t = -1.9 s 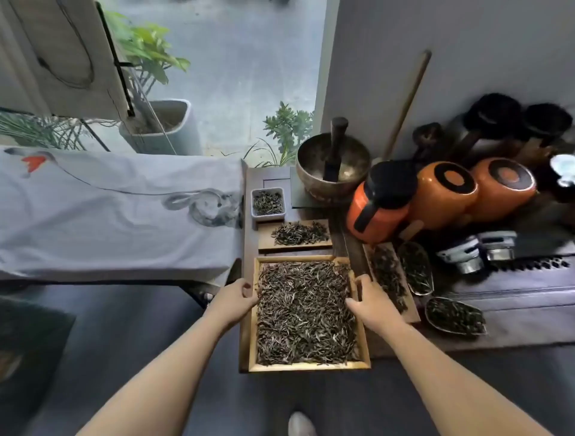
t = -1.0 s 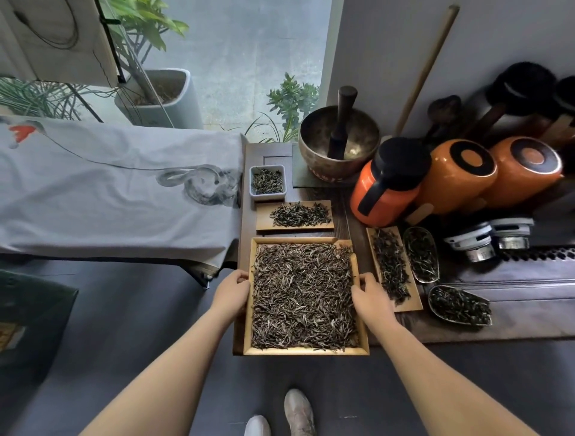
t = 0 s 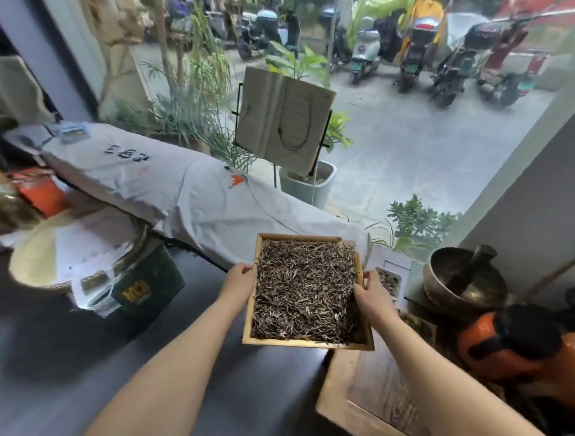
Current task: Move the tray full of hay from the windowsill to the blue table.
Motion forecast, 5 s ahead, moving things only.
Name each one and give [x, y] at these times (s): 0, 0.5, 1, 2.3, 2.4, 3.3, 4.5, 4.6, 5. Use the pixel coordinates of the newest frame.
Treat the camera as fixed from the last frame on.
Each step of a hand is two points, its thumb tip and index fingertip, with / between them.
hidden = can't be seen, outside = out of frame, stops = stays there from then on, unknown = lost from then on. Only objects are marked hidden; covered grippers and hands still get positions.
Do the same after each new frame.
square wooden tray with a notched corner: [306, 290] [88, 251] outside hidden hidden hidden hidden hidden hidden
pile of hay-like dried leaves: [305, 290] [87, 251] outside hidden hidden hidden hidden hidden hidden
left hand: [250, 269]/[257, 268] outside outside unknown
right hand: [357, 286]/[359, 279] [148, 217]/[159, 214] outside unknown

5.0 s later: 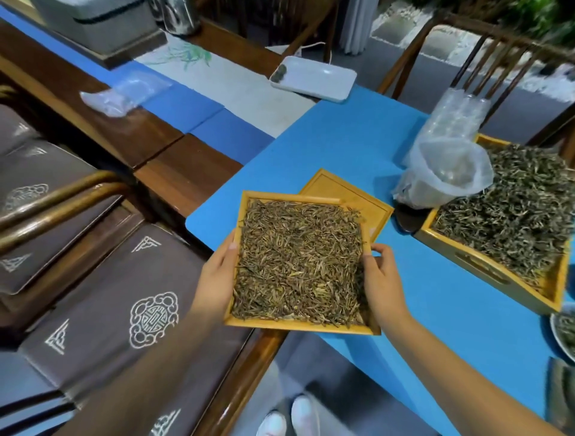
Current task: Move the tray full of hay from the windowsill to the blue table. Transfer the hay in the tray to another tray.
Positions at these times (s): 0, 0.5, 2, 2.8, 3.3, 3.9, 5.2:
square wooden tray with a notched corner: [302, 263] [279, 264] [272, 275] [269, 268] [269, 272] [267, 276] [267, 267]
pile of hay-like dried leaves: [301, 263] [277, 264] [270, 278] [258, 272] [265, 283] [265, 292] [262, 272]
left hand: [235, 240]/[246, 228] [218, 246]/[228, 232] [211, 256]/[219, 240] [209, 252]/[219, 235] [207, 253]/[215, 238] [205, 258]/[214, 240] [207, 248]/[220, 233]
right hand: [365, 249]/[362, 247] [325, 256]/[308, 239] [330, 223]/[324, 214] [265, 259]/[255, 244] [296, 241]/[288, 229] [326, 221]/[317, 215] [300, 299]/[282, 285]

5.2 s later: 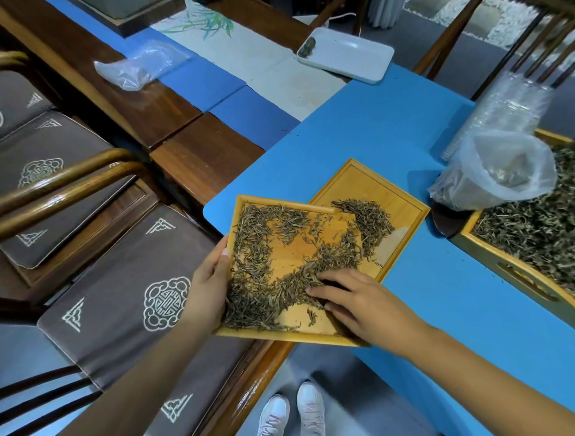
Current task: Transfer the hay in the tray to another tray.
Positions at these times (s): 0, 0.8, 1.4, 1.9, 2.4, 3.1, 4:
square wooden tray with a notched corner: [294, 270] [282, 282] [278, 293] [271, 294] [277, 292] [275, 294] [261, 300]
pile of hay-like dried leaves: [287, 274] [288, 253] [295, 247] [321, 240] [350, 227] stops
left hand: [229, 245]/[244, 231] [217, 255]/[229, 239] [213, 264]/[223, 246] [206, 267]/[220, 249] [210, 263]/[221, 244] [208, 263]/[219, 249] [192, 272]/[204, 252]
right hand: [327, 306]/[307, 288] [334, 263]/[317, 246] [339, 248]/[323, 232] [353, 240]/[341, 229] [283, 242]/[271, 222] [266, 257]/[254, 237] [322, 249]/[315, 236]

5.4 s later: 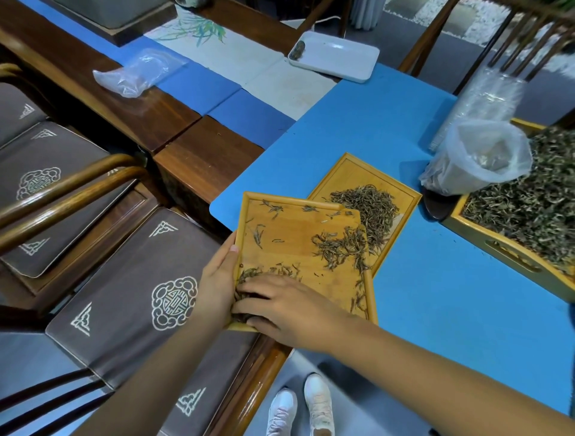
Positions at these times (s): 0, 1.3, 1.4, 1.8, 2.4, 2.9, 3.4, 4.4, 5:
square wooden tray with a notched corner: [301, 265] [282, 274] [281, 275] [277, 279] [267, 281] [272, 272] [282, 260] [274, 278] [268, 288]
pile of hay-like dried leaves: [367, 216] [355, 214] [354, 215] [358, 211] stops
left hand: [235, 244]/[251, 228] [214, 250]/[227, 235] [214, 250]/[226, 235] [212, 255]/[228, 242] [200, 261]/[216, 243] [203, 254]/[215, 237] [216, 238]/[225, 222] [207, 250]/[219, 233] [200, 266]/[212, 249]
right hand: [252, 317]/[238, 306] [326, 252]/[312, 239] [328, 249]/[313, 236] [328, 238]/[323, 223] [342, 241]/[337, 227] [348, 247]/[341, 229] [339, 304]/[327, 275] [333, 244]/[327, 233] [347, 236]/[343, 227]

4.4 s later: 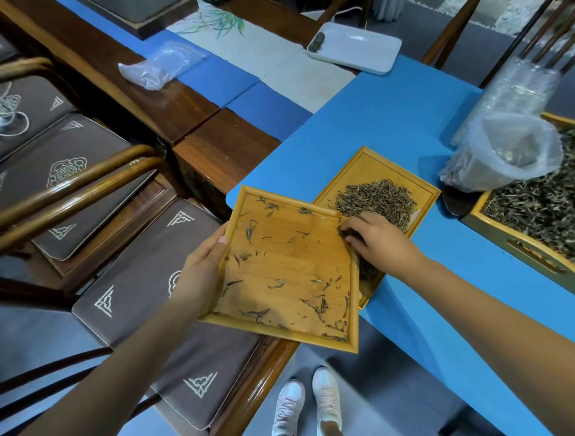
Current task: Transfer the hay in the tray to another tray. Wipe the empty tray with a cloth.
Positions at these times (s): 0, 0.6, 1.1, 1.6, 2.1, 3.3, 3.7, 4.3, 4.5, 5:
square wooden tray with a notched corner: [287, 268] [281, 278] [314, 262] [413, 260] [509, 302] [485, 286] [424, 263] [349, 241] [337, 240] [323, 245]
folded gray-brown cloth: hidden hidden outside outside outside outside [553, 270] [332, 231] [297, 246] [292, 206]
left hand: [224, 238]/[235, 222] [216, 253]/[228, 237] [246, 232]/[258, 217] [351, 209]/[358, 198] [453, 234]/[460, 219] [433, 224]/[438, 210] [373, 209]/[374, 197] [289, 201]/[305, 196] [277, 207]/[298, 200] [260, 215]/[276, 205]
right hand: [347, 237]/[342, 226] [362, 230]/[358, 221] [398, 222]/[396, 214] [534, 268]/[531, 258] outside outside [509, 273]/[522, 233] [340, 259]/[319, 219] [313, 268]/[281, 241] [310, 217]/[279, 198]

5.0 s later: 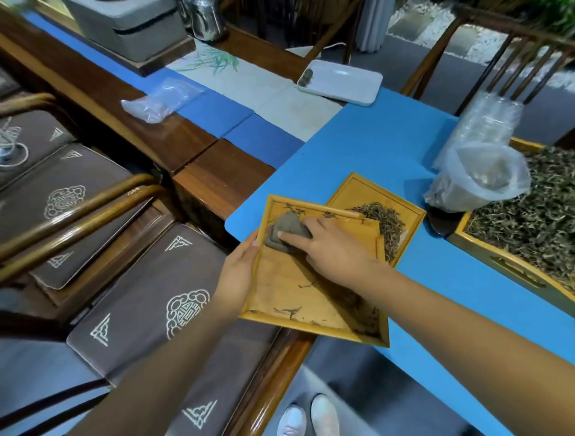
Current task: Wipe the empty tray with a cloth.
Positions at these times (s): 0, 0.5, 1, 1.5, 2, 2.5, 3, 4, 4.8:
square wooden tray with a notched corner: [319, 268] [319, 267] [316, 259] [308, 257] [300, 256] [304, 256] [307, 251] [296, 244] [294, 247]
folded gray-brown cloth: [289, 233] [285, 209] [298, 202] [308, 210] [353, 213] [311, 226] [273, 273] [348, 276] [361, 264]
left hand: [259, 241]/[274, 231] [259, 241]/[268, 229] [252, 240]/[262, 229] [245, 236]/[254, 225] [237, 233]/[242, 221] [241, 235]/[246, 223] [246, 234]/[259, 223] [235, 223]/[242, 208] [231, 229]/[238, 215]
right hand: [305, 241]/[277, 224] [298, 223]/[275, 198] [315, 213]/[290, 192] [322, 223]/[299, 199] [366, 223]/[344, 204] [323, 241]/[298, 215] [287, 285]/[253, 270] [361, 280]/[329, 279] [393, 277]/[354, 271]

